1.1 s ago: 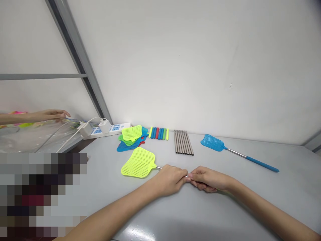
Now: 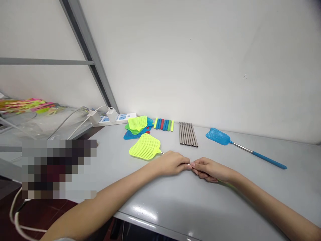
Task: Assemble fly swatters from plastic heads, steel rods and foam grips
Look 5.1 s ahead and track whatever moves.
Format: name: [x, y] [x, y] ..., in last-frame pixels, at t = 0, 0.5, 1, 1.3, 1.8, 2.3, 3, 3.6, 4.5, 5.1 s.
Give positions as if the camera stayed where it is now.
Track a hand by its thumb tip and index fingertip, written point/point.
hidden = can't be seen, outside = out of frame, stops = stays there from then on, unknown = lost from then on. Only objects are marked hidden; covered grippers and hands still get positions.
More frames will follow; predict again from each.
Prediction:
neon yellow fly swatter with steel rod: [148, 148] [150, 148] [150, 148] [150, 149] [150, 148] [149, 147] [150, 139] [149, 135] [149, 133] [149, 138]
left hand: [191, 167]/[185, 169] [190, 167]/[185, 169] [190, 167]/[185, 169] [190, 167]/[185, 169] [190, 167]/[184, 168] [189, 166]/[186, 168] [189, 160]/[181, 159] [187, 157]/[178, 156] [181, 153]/[173, 153] [183, 157]/[174, 158]
right hand: [192, 164]/[199, 174] [192, 165]/[200, 174] [192, 165]/[200, 174] [193, 165]/[200, 175] [193, 165]/[200, 175] [192, 164]/[199, 175] [194, 159]/[201, 168] [193, 157]/[199, 165] [191, 157]/[197, 165] [194, 160]/[201, 169]

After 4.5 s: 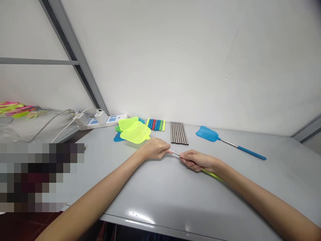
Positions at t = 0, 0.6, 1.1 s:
neon yellow fly swatter with steel rod: [139, 134] [139, 140] [138, 141]
left hand: [171, 152]/[164, 152] [173, 156]/[165, 157] [173, 157]/[164, 160]
right hand: [180, 155]/[187, 162] [183, 158]/[190, 166] [183, 159]/[190, 168]

